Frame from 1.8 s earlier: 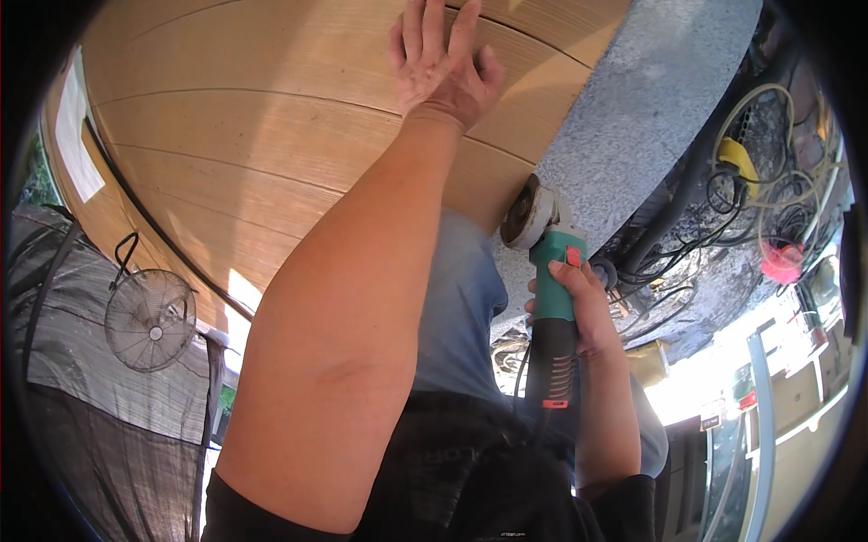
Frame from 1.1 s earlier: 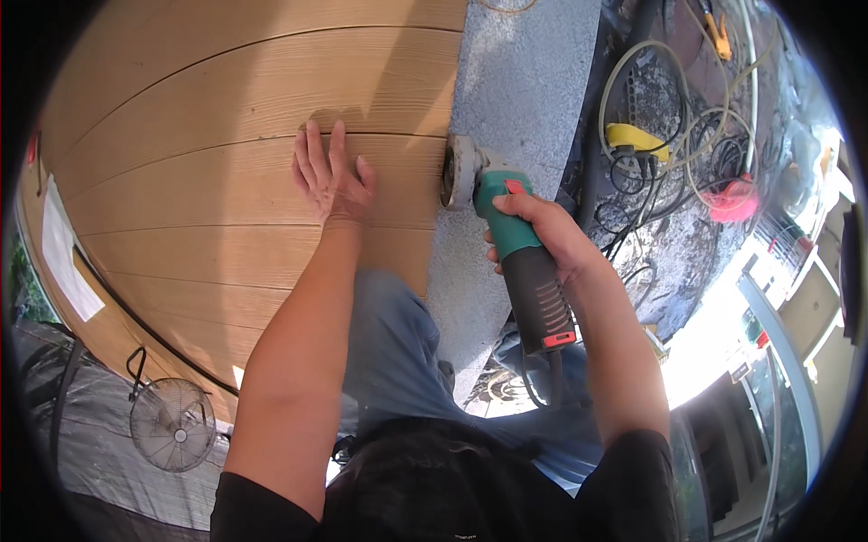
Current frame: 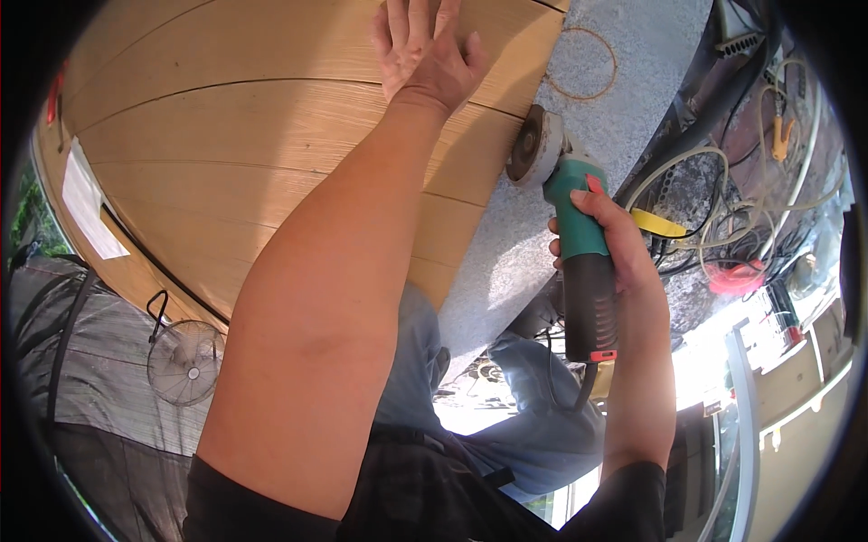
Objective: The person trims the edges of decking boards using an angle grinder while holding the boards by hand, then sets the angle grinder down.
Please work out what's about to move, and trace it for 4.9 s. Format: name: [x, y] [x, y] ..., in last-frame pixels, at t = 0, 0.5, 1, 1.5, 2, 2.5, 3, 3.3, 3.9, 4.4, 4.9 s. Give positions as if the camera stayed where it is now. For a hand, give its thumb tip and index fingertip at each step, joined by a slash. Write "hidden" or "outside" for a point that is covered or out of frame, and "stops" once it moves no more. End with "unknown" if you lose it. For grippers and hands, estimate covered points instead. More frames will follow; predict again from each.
green and black angle grinder: [582, 233] [558, 264] [555, 263] [585, 229] [559, 262] [553, 269] [620, 182] [636, 155] [644, 137] [600, 207] [568, 250]
right hand: [573, 195]/[567, 201] [552, 231]/[548, 229] [552, 228]/[548, 227] [580, 184]/[570, 197] [553, 225]/[549, 227] [548, 232]/[544, 232] [609, 133]/[593, 156] [625, 105]/[607, 129] [632, 83]/[613, 111] [592, 161]/[579, 182] [562, 209]/[554, 216]

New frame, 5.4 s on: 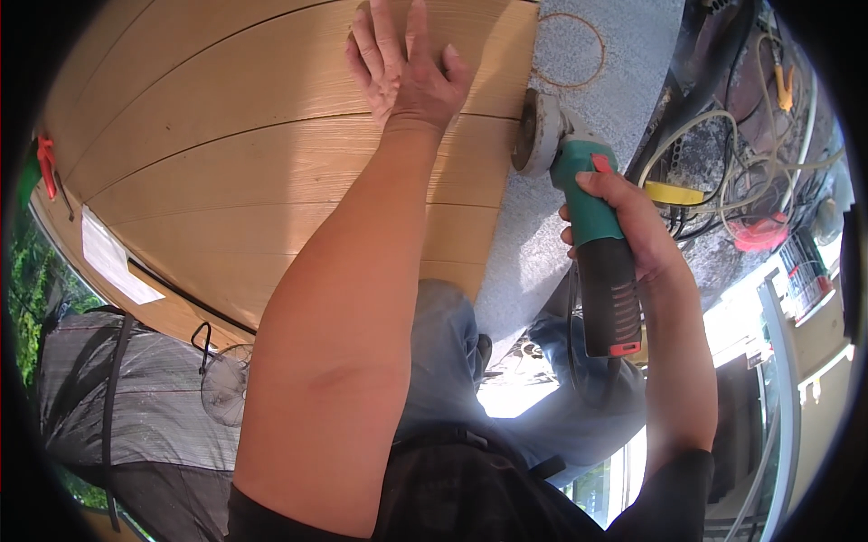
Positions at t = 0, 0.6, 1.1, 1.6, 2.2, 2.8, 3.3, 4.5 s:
green and black angle grinder: [594, 220] [614, 364] [624, 388] [647, 388] [646, 382] [623, 373] [614, 360] outside
left hand: [451, 50]/[416, 3] [437, 38]/outside [498, 240]/[494, 206] [375, 298]/[352, 282] [408, 314]/[397, 297] [402, 309]/[389, 288] outside outside
right hand: [582, 179]/[576, 185] [633, 343]/[608, 330] [651, 385]/[626, 374] [665, 394]/[646, 378] [658, 394]/[650, 369] [635, 381]/[622, 348] [629, 354]/[620, 316] unknown

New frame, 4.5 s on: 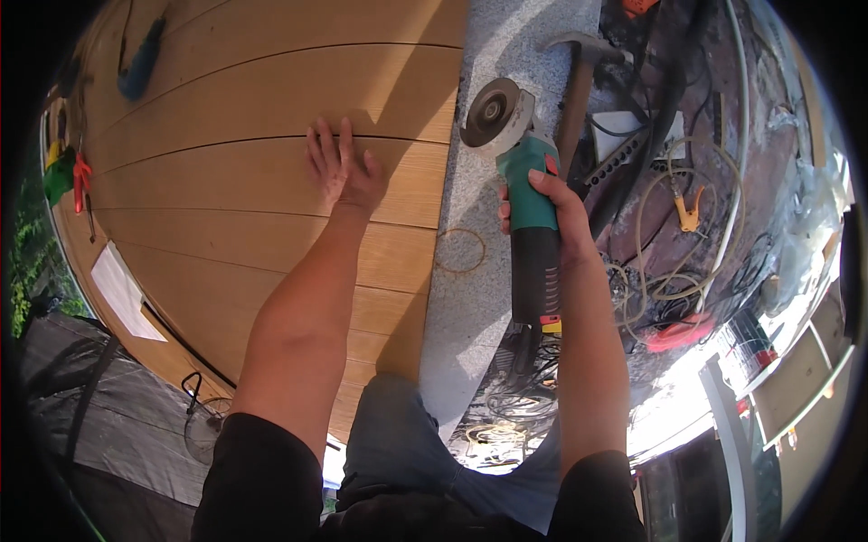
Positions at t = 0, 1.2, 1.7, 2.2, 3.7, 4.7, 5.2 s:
green and black angle grinder: [532, 207] [534, 129] [534, 128] [524, 166] [528, 133] [501, 255] [492, 283]
right hand: [534, 173]/[514, 172] [515, 93]/[508, 118] [509, 91]/[507, 107] [503, 128]/[500, 154] [502, 96]/[502, 127] [484, 217]/[486, 234] [477, 250]/[484, 257]

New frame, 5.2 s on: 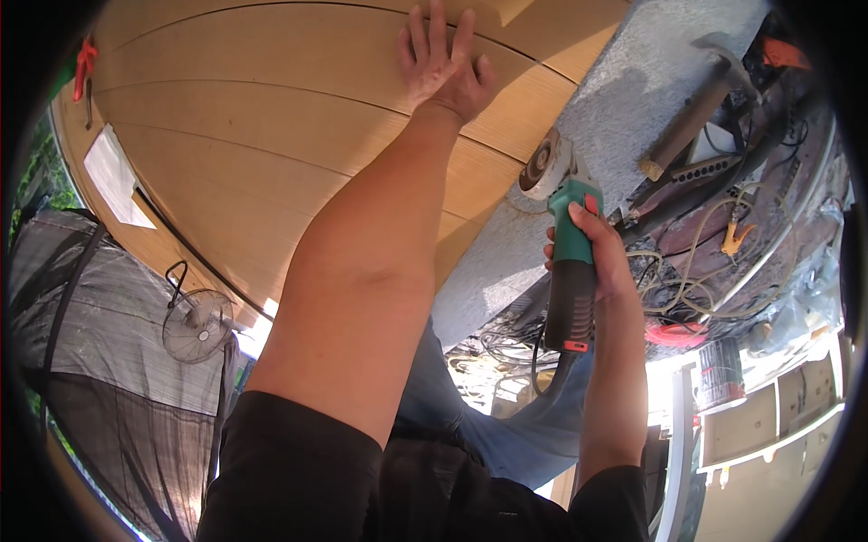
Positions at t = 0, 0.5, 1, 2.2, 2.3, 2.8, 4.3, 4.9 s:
green and black angle grinder: [572, 244] [552, 262] [528, 285] [711, 113] [709, 110] [696, 122] [742, 43] [695, 117]
left hand: [485, 60]/[466, 12] [485, 61]/[466, 12] [484, 61]/[466, 10] [469, 58]/[457, 12] [466, 67]/[453, 22] outside unknown
right hand: [573, 206]/[566, 212] [554, 228]/[552, 230] [530, 253]/[530, 253] [712, 72]/[683, 83] [708, 70]/[681, 85] [689, 73]/[670, 92] outside/[713, 21] [690, 68]/[669, 87]

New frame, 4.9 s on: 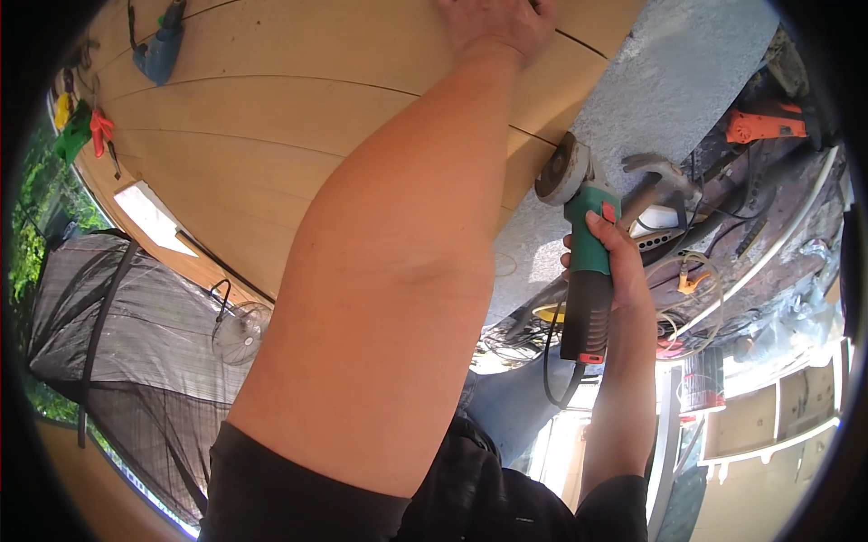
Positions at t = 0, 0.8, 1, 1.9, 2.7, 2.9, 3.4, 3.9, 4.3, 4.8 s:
green and black angle grinder: [589, 251] [549, 284] [569, 263] [609, 243] [695, 147] [707, 132] [733, 97] [746, 97] [736, 101] [688, 159]
right hand: [590, 214]/[582, 214] [550, 252]/[551, 250] [572, 230]/[570, 227] [612, 206]/[604, 207] [691, 93]/[668, 119] [702, 75]/[679, 98] [722, 40]/[698, 58] [732, 39]/[708, 67] [723, 43]/[702, 71] [683, 100]/[668, 112]

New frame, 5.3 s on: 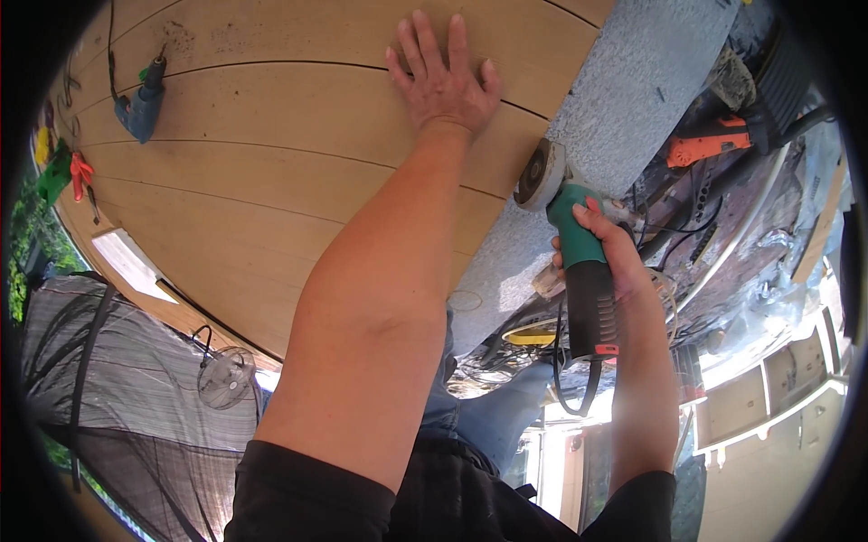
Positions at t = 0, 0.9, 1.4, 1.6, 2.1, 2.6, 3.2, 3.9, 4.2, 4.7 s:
green and black angle grinder: [582, 247] [640, 462] [790, 436] [826, 322] hidden [807, 338] hidden hidden hidden hidden
right hand: [580, 206]/[565, 224] [665, 464]/[654, 429] [803, 442]/[808, 378] unknown

